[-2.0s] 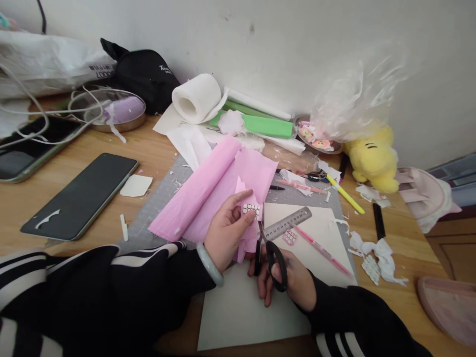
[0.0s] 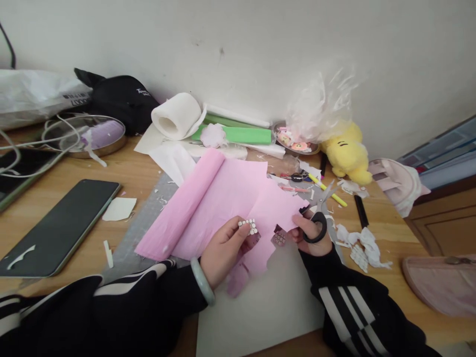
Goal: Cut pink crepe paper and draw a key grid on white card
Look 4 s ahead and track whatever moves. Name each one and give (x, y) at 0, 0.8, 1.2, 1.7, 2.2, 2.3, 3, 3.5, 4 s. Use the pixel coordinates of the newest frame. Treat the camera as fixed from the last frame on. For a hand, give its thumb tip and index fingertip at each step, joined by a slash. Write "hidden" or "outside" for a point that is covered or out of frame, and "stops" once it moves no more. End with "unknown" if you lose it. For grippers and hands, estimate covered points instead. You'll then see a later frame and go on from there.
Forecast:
black-handled scissors: (315, 213) (313, 213) (286, 231) (294, 229) (290, 231) (289, 235) (301, 221) (300, 220) (288, 237)
small white card with key grid: (248, 227) (251, 231) (257, 238) (267, 247) (259, 241) (260, 241) (273, 229) (273, 230) (265, 249)
left hand: (253, 223)/(251, 236) (257, 227)/(258, 237) (264, 236)/(262, 249) (264, 244)/(273, 260) (257, 238)/(257, 248) (258, 238)/(260, 250) (282, 271)/(275, 265) (277, 273)/(271, 269) (260, 241)/(265, 254)
right hand: (291, 215)/(294, 216) (291, 216)/(297, 217) (263, 243)/(274, 234) (266, 238)/(275, 235) (264, 240)/(270, 232) (262, 244)/(270, 234) (277, 231)/(284, 222) (277, 230)/(283, 222) (274, 249)/(278, 239)

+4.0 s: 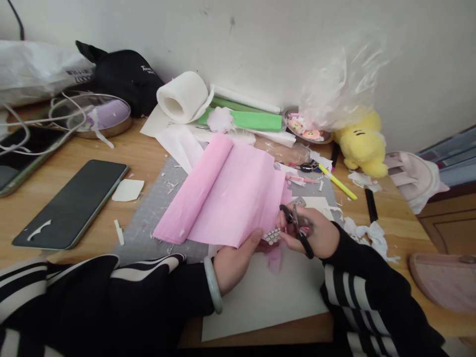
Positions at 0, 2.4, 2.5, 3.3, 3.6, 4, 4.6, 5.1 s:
black-handled scissors: (297, 226) (292, 207) (292, 207) (285, 212) (283, 212) (294, 224) (288, 242) (278, 236)
pink crepe paper roll: (222, 193) (220, 188) (221, 188) (219, 185) (219, 184) stops
small white card with key grid: (271, 236) (259, 214) (259, 212) (249, 215) (249, 216) (248, 216) (245, 210) (243, 213)
left hand: (268, 228)/(272, 241) (241, 220)/(258, 247) unknown
right hand: (281, 237)/(285, 228) (263, 208)/(276, 207) (263, 207)/(277, 208) (258, 211)/(274, 212) (257, 215)/(271, 214) (294, 241)/(281, 242) (301, 244)/(281, 278) (282, 236)/(282, 264)

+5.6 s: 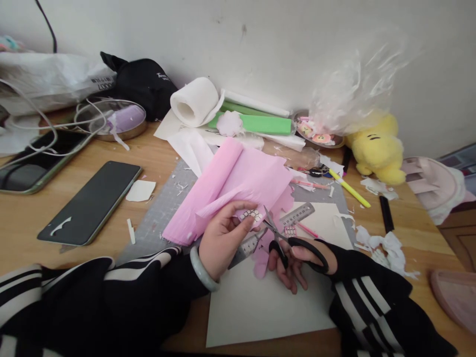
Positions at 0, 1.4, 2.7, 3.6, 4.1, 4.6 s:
left hand: (257, 217)/(256, 207) (260, 217)/(256, 202) (262, 221)/(259, 206) (263, 223)/(259, 199) (264, 222)/(257, 195) (263, 225)/(261, 192)
right hand: (292, 247)/(279, 274) (294, 243)/(277, 265) (293, 243)/(272, 266) (287, 246)/(285, 262) (283, 245)/(284, 259) (296, 247)/(298, 260)

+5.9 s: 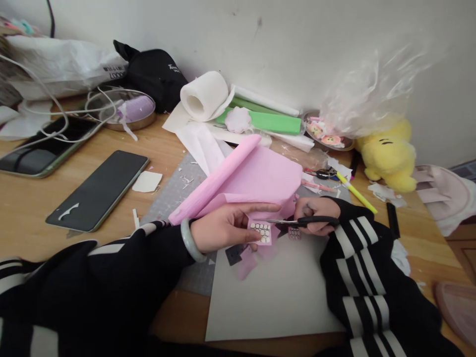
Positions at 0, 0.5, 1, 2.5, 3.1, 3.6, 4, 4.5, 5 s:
black-handled scissors: (297, 222) (295, 225) (357, 216) (284, 207) (289, 206) (286, 206) stops
pink crepe paper roll: (238, 180) (238, 180) (236, 196) stops
small white card with key grid: (260, 233) (261, 237) (258, 269) (259, 219) (262, 223) (260, 228) stops
small pink crepe paper piece: hidden (263, 238) (259, 266) (260, 219) (260, 223) (260, 225) (263, 227) stops
left hand: (267, 240)/(280, 210) (267, 246)/(281, 213) (263, 279)/(287, 237) (272, 226)/(262, 218) (270, 233)/(261, 226) (270, 222)/(263, 226) (271, 229)/(263, 228) (272, 227)/(263, 224) (274, 226)/(256, 222)
right hand: (307, 228)/(323, 232) (297, 238)/(313, 239) (380, 231)/(358, 235) (262, 228)/(275, 219) stops

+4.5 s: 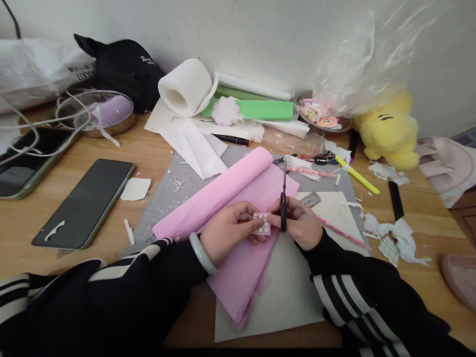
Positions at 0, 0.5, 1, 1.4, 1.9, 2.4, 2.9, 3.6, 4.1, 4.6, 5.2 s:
black-handled scissors: (283, 200) (284, 201) (286, 199) (306, 190) (291, 199) (275, 225) (270, 234) (267, 234) (270, 235) stops
small white card with key grid: (261, 224) (263, 225) (263, 223) (254, 230) (255, 238) (249, 231) stops
small pink crepe paper piece: (262, 222) (263, 223) (263, 220) (273, 207) (264, 225) (240, 196) (243, 200) stops
left hand: (272, 223)/(262, 220) (273, 222)/(255, 218) (273, 223)/(257, 217) (258, 233)/(263, 221) (269, 221)/(256, 225) (241, 189)/(240, 212) (246, 196)/(243, 218) (250, 198)/(249, 219) (252, 201)/(253, 217) (255, 202)/(255, 220) (257, 204)/(256, 222)
right hand: (263, 224)/(276, 213) (264, 222)/(276, 212) (265, 222)/(278, 212) (280, 207)/(291, 199) (275, 211)/(278, 215) (295, 212)/(272, 258) (283, 236)/(267, 266) (269, 246)/(268, 257) (282, 253)/(270, 260) (276, 261)/(271, 264) (267, 269)/(269, 261)

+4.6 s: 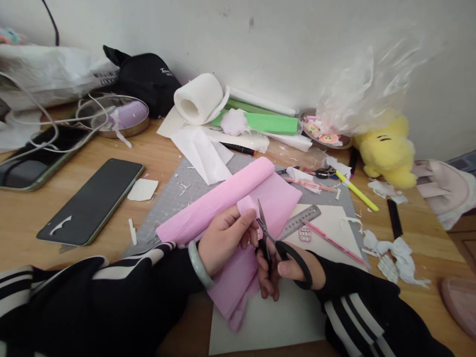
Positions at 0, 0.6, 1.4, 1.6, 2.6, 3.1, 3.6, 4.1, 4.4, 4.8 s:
small pink crepe paper piece: (248, 207) (249, 209) (248, 209) (247, 208) (250, 209) (249, 208) (248, 208) (249, 210) (248, 211) (251, 217)
right hand: (279, 270)/(271, 274) (269, 278)/(269, 271) (274, 273)/(272, 275) (267, 274)/(270, 273) (280, 267)/(271, 275) (268, 271)/(270, 275) (284, 252)/(271, 270) (272, 266)/(270, 273) (267, 266)/(269, 273) (283, 255)/(272, 270)

